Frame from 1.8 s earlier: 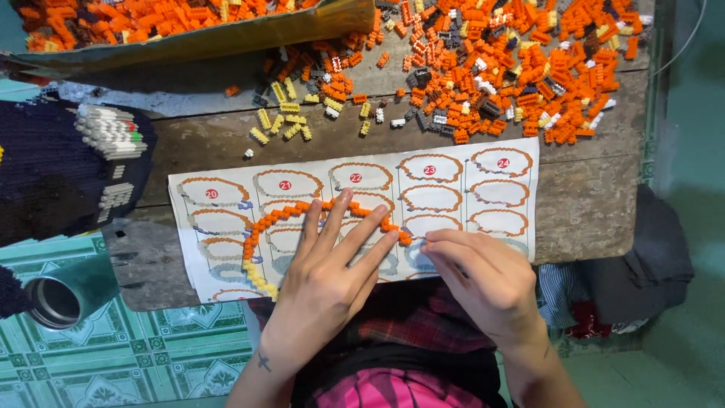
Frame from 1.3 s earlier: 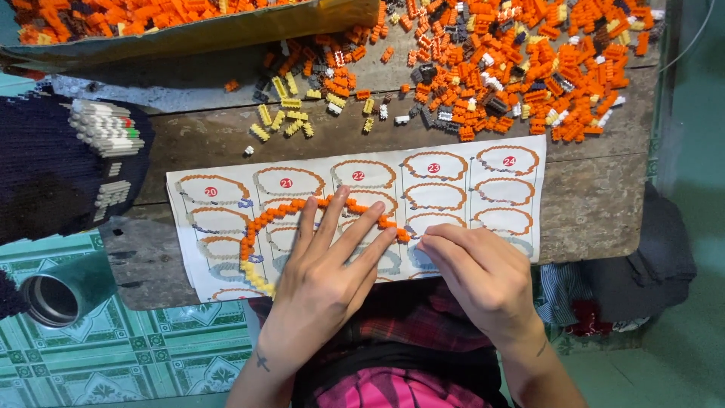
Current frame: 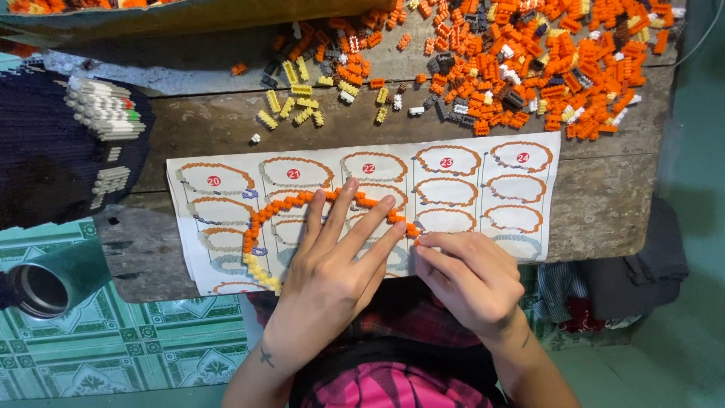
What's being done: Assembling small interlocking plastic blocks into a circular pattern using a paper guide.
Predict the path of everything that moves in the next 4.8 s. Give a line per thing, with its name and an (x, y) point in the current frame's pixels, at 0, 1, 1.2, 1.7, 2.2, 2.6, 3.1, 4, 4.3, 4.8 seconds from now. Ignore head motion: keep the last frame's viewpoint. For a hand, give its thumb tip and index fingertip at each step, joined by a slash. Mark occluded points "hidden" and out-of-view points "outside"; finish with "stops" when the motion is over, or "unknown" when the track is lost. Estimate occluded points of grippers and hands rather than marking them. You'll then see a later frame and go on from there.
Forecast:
small orange block: (376, 83) (376, 83) (376, 83) (376, 83) (376, 83) (371, 79) hidden hidden (423, 241) (417, 243)
left hand: (389, 250)/(404, 225) (387, 250)/(404, 224) (386, 249)/(403, 224) (384, 250)/(403, 224) (383, 252)/(402, 225) (380, 253)/(400, 228) (389, 242)/(403, 225) (404, 239)/(403, 228) stops
right hand: (419, 248)/(422, 250) (419, 243)/(418, 238) (422, 242)/(421, 237) (422, 245)/(420, 232) (419, 217)/(418, 214) (375, 81)/(392, 83) (437, 225)/(448, 216) (437, 245)/(437, 238) (426, 249)/(429, 246) (420, 249)/(424, 250)

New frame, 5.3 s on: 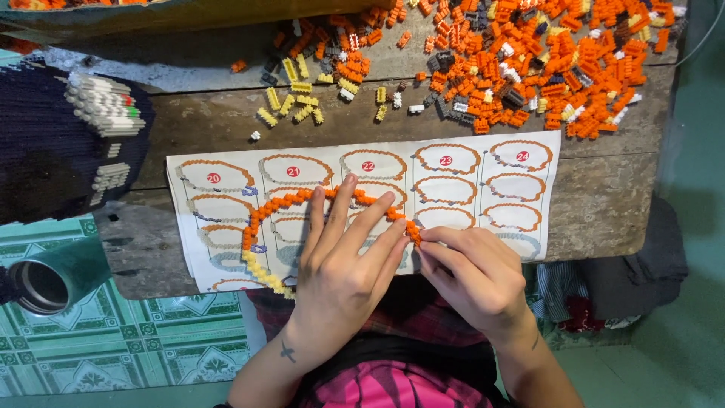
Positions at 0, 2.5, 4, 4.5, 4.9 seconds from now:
right hand: (421, 246)/(426, 247) (414, 243)/(415, 234) (508, 121)/(504, 115) (455, 243)/(454, 226) (443, 251)/(449, 241)

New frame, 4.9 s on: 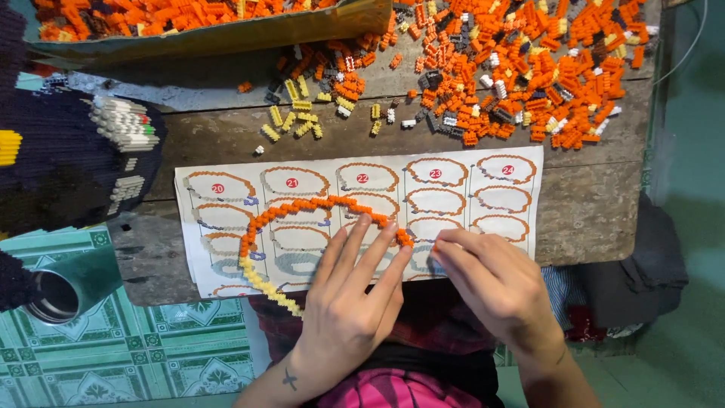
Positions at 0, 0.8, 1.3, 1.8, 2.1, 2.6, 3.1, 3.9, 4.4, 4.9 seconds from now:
small orange block: (412, 94) (412, 94) (412, 94) (412, 94) (412, 94) (415, 96) (418, 161) (423, 253) (410, 268) (409, 268)
small orange block: (434, 248) (410, 255) (411, 254) (407, 247) (409, 257) (409, 257) (409, 257) (409, 257) hidden hidden
right hand: (436, 255)/(441, 246) (411, 258)/(416, 256) (412, 256)/(417, 255) (409, 264)/(410, 256) (427, 235)/(431, 230) (421, 96)/(436, 94) (454, 260)/(446, 245) (432, 265)/(427, 258) (415, 276)/(418, 272) (413, 276)/(417, 271)

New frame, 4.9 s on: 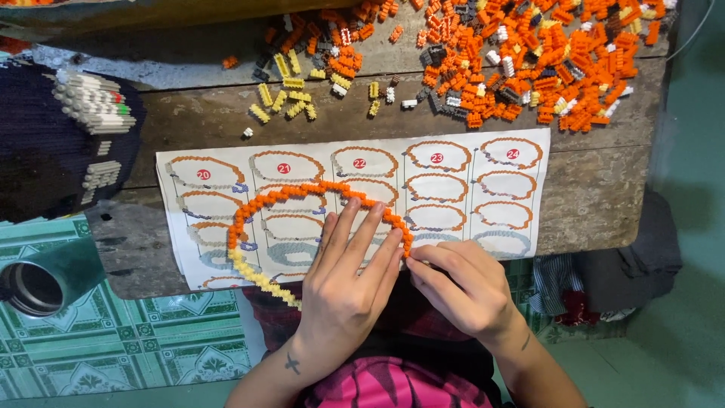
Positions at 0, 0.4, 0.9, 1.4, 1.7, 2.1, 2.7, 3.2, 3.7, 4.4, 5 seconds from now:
small orange block: hidden hidden hidden hidden hidden (534, 73) (442, 226) (429, 234) (419, 239) (408, 258) (407, 258)
right hand: (411, 266)/(416, 261) (414, 258)/(415, 258) (414, 255)/(413, 255) (503, 166)/(499, 166) (547, 33)/(550, 29) (539, 75)/(541, 72) (452, 233)/(449, 227) (433, 242)/(435, 238) (430, 260)/(425, 247) (409, 271)/(416, 266) (405, 269)/(415, 263)

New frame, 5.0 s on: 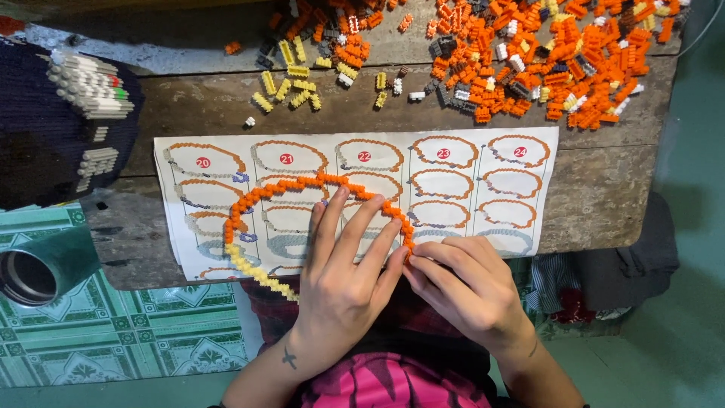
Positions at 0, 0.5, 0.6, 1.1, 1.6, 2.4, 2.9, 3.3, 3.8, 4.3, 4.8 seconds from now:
curved orange and yellow block chain: (287, 185) (287, 185) (287, 185) (287, 185) (287, 185) (287, 185) (287, 185) (287, 183) (289, 183) (282, 171) (249, 141)
left hand: (404, 243)/(397, 225) (402, 244)/(397, 224) (402, 244)/(397, 224) (403, 243)/(398, 224) (403, 243)/(398, 224) (403, 242)/(398, 224) (403, 244)/(398, 223) (398, 249)/(396, 228) (252, 245)/(226, 223) (207, 224)/(207, 207) (174, 202)/(175, 190)
right hand: (407, 265)/(417, 260) (404, 263)/(415, 257) (405, 263)/(416, 258) (406, 266)/(415, 257) (409, 265)/(417, 254) (410, 266)/(416, 256) (411, 265)/(414, 254) (409, 263)/(412, 241) (408, 260)/(418, 241) (401, 261)/(417, 246) (482, 139)/(488, 138)

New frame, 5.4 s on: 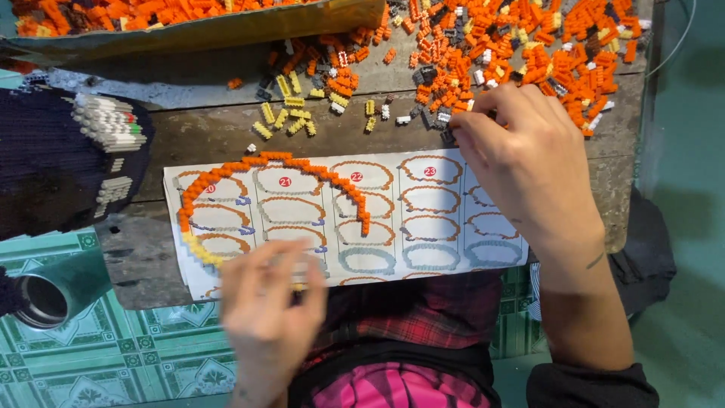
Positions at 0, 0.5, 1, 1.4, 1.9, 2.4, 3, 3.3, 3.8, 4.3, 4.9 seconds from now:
small orange block: (451, 125) (426, 214) (393, 224) (369, 230) stops
small orange block: hidden hidden hidden hidden hidden hidden (475, 128) (456, 183) (429, 205) hidden hidden
left hand: (307, 254)/(301, 239) (352, 237)/(354, 226) (359, 231)/(363, 218) (356, 231)/(362, 218) (353, 231)/(363, 218) (358, 233)/(363, 222) (364, 231)/(364, 222) (366, 230)/(365, 222) (367, 233)/(365, 221) (356, 208)/(352, 191) (338, 70)/(339, 75)
right hand: (463, 121)/(467, 126) (423, 225)/(431, 219) (389, 238)/(392, 235) (379, 236)/(376, 233) (379, 235)/(372, 232) (458, 144)/(464, 141) (479, 129)/(483, 128) (461, 188)/(460, 183) (437, 210)/(433, 205) (434, 208)/(431, 208) (431, 212)/(432, 208)

